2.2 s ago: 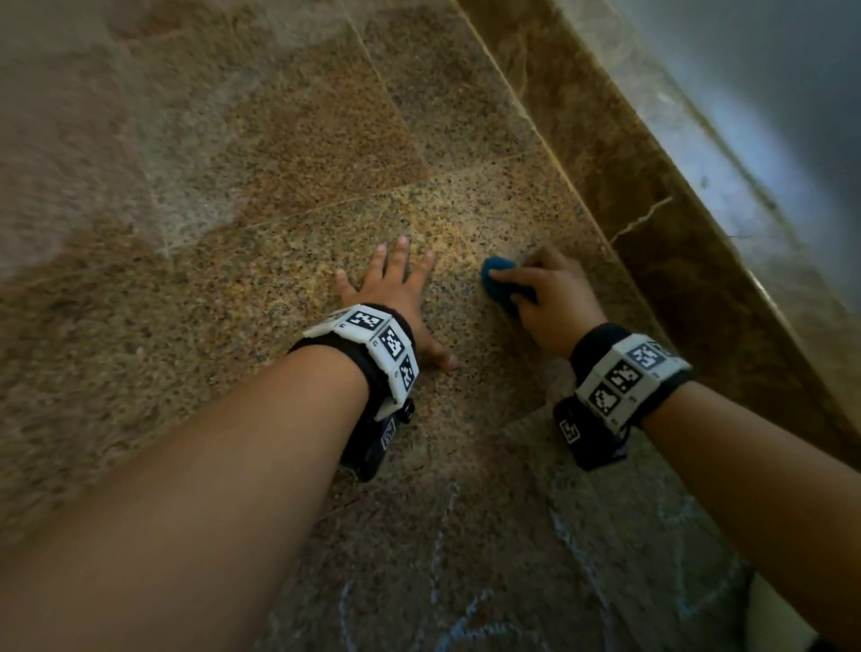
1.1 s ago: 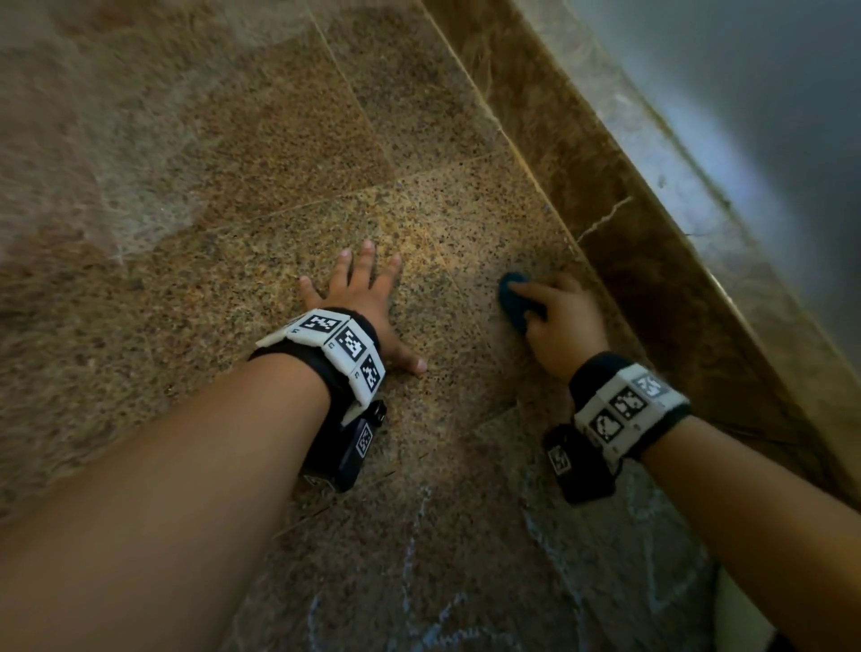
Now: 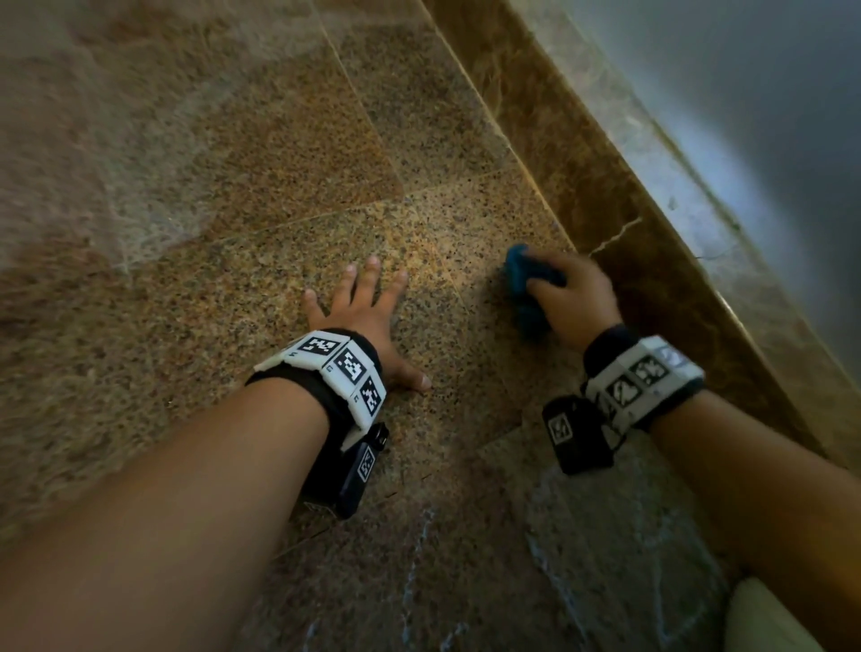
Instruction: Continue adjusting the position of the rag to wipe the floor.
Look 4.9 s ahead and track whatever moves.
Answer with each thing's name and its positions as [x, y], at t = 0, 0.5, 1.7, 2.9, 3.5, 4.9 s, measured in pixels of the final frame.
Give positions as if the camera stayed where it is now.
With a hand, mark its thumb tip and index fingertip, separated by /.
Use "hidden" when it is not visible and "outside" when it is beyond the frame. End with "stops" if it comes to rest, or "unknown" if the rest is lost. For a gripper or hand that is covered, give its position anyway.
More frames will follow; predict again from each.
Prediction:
blue rag: [527, 282] [519, 204] [555, 301] [583, 302] [593, 326] [513, 351]
right hand: [530, 277]/[521, 249] [534, 219]/[531, 203] [581, 313]/[551, 264] [601, 330]/[580, 278] [616, 358]/[593, 304] [542, 371]/[501, 333]

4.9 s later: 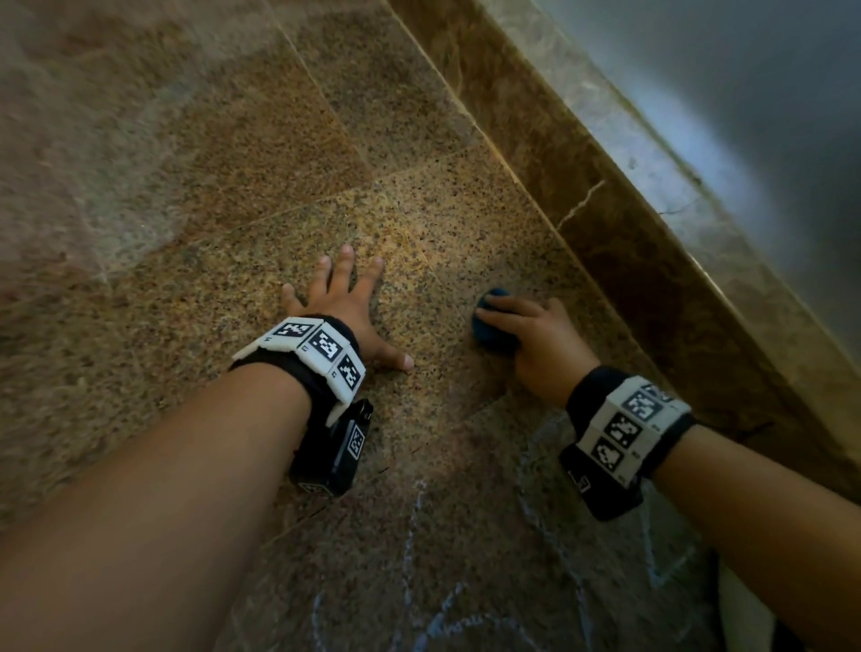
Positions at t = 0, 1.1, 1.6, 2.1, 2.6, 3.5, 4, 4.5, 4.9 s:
blue rag: [492, 323] [541, 329] [550, 314] [571, 308] [478, 317] [367, 292] [247, 304] [216, 328] [248, 336]
left hand: [413, 365]/[375, 258] [413, 363]/[375, 257] [413, 364]/[375, 258] [412, 364]/[375, 259] [395, 357]/[371, 264] [347, 302]/[319, 235] [208, 315]/[186, 267] [197, 322]/[172, 294] [186, 334]/[166, 296]
right hand: [522, 339]/[479, 306] [572, 355]/[537, 311] [571, 341]/[549, 297] [593, 335]/[576, 292] [500, 329]/[477, 293] [365, 297]/[365, 278] [258, 306]/[229, 287] [236, 310]/[191, 294] [280, 293]/[250, 273]

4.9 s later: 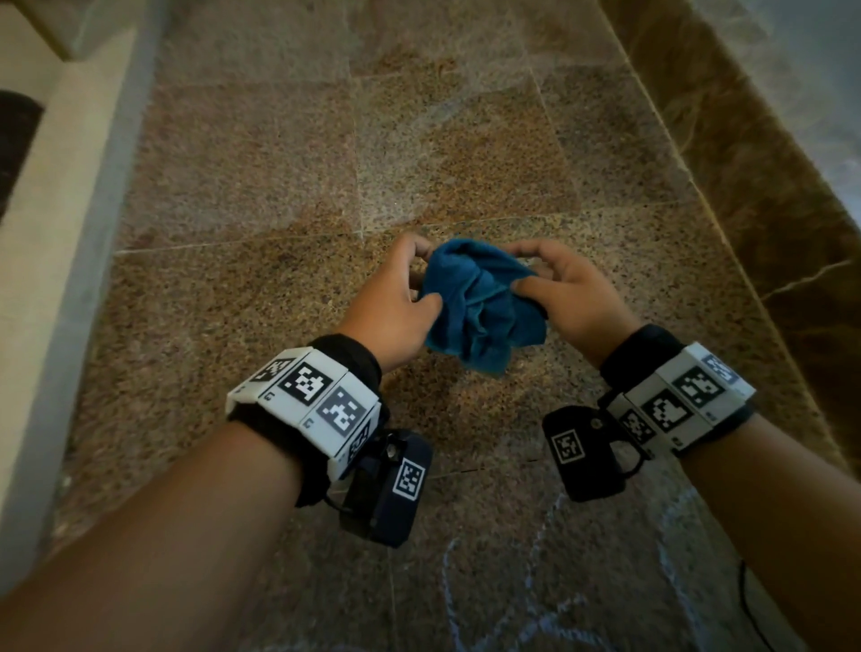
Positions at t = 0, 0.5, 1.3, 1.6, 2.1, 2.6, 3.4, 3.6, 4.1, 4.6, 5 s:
blue rag: [480, 304] [490, 303] [495, 304] [487, 299] [476, 301] [463, 310] [432, 336] [459, 336] [473, 306] [464, 300] [463, 299]
left hand: [442, 288]/[444, 255] [471, 314]/[459, 271] [461, 292]/[458, 294] [481, 312]/[477, 259] [461, 307]/[475, 242] [450, 289]/[464, 265] [429, 294]/[459, 255] [435, 291]/[465, 236] [435, 281]/[436, 272] [437, 314]/[446, 286] [452, 305]/[455, 276]
right hand: [510, 279]/[498, 256] [522, 267]/[506, 267] [515, 284]/[493, 262] [515, 276]/[496, 255] [507, 279]/[485, 251] [488, 297]/[489, 258] [481, 304]/[474, 283] [460, 314]/[451, 296] [490, 274]/[504, 269] [491, 275]/[511, 266] [482, 274]/[463, 258]

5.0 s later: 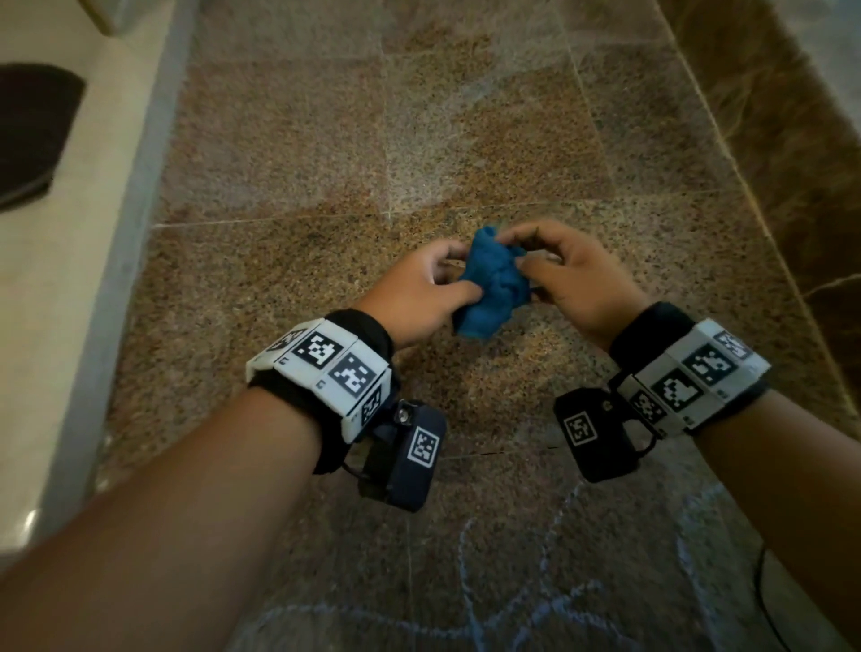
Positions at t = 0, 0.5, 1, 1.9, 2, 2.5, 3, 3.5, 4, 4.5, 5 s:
blue rag: [492, 282] [566, 251] [617, 284] [674, 335] [715, 328] [721, 176] [605, 471] [348, 484] [271, 468] [229, 492] [170, 533]
left hand: [482, 288]/[486, 259] [502, 269]/[488, 217] [510, 378]/[484, 272] [574, 361]/[515, 243] [602, 353]/[526, 223] [514, 259]/outside unknown
right hand: [514, 258]/[495, 240] [568, 253]/[555, 215] [623, 296]/[603, 263] [701, 352]/[652, 330] [753, 346]/[685, 319] [809, 188]/[668, 82] [709, 522]/[544, 347] [355, 502]/[333, 439] [283, 496]/[268, 444] [234, 518]/[227, 482] [202, 536]/[152, 512]

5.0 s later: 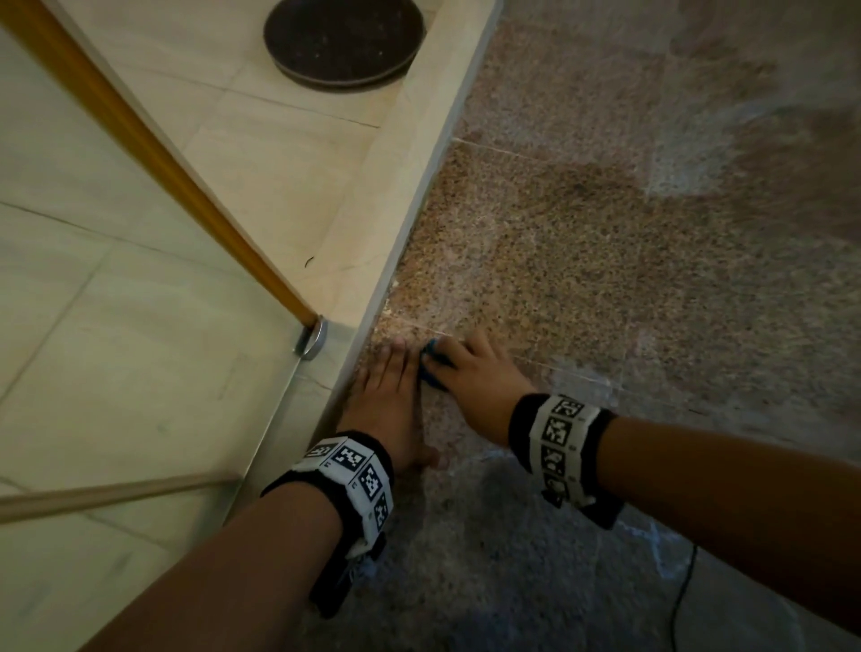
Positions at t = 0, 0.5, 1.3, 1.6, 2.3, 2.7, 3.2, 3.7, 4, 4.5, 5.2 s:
blue rag: [432, 364] [445, 341] [414, 388] [405, 373] [527, 352] [519, 378] [547, 376] [502, 342] [426, 350] [415, 364] [392, 395]
left hand: [448, 451]/[411, 338] [445, 451]/[411, 338] [421, 464]/[387, 350] [420, 465]/[388, 349] [420, 473]/[392, 353] [418, 473]/[391, 351] [419, 472]/[390, 352] [427, 471]/[390, 353] [426, 466]/[389, 352] [422, 465]/[389, 352] [358, 464]/[327, 366]
right hand: [457, 376]/[421, 345] [464, 346]/[436, 320] [431, 392]/[401, 370] [433, 388]/[404, 361] [547, 371]/[521, 345] [541, 390]/[509, 364] [567, 383]/[542, 358] [515, 344]/[503, 317] [439, 371]/[415, 345] [440, 369]/[415, 346] [413, 407]/[383, 382]

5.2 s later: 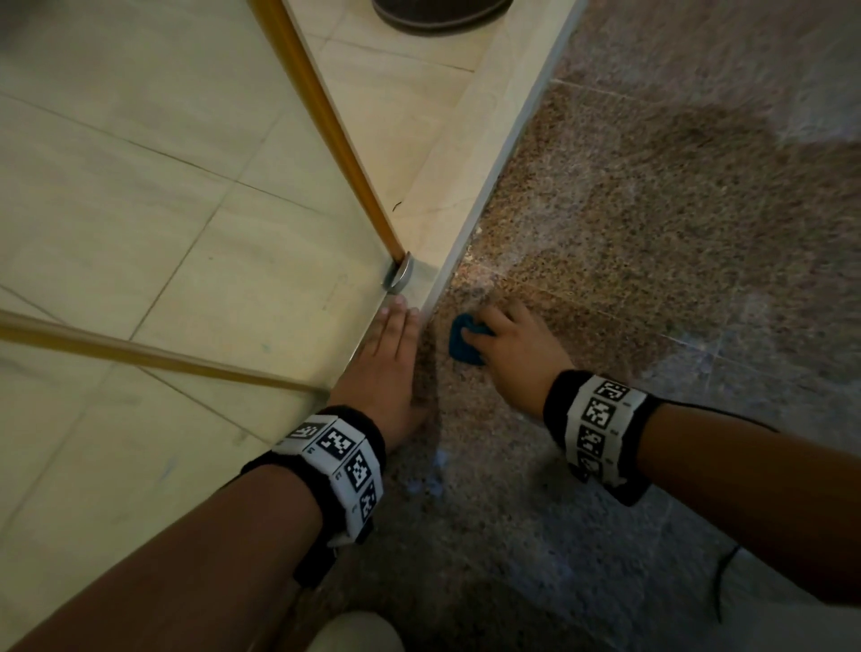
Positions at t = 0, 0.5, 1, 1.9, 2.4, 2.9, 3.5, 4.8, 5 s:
blue rag: [467, 339] [450, 358] [495, 334] [496, 342] [479, 371] [477, 414] [462, 413] [434, 407] [436, 407]
left hand: [431, 396]/[410, 302] [432, 399]/[405, 305] [487, 382]/[477, 308] [492, 383]/[508, 339] [464, 416]/[492, 366] [493, 471]/[492, 417] [445, 457]/[474, 409] [426, 448]/[457, 401] [434, 453]/[459, 405]
right hand: [487, 351]/[459, 326] [472, 376]/[442, 352] [511, 325]/[510, 278] [531, 395]/[531, 318] [521, 421]/[526, 341] stops

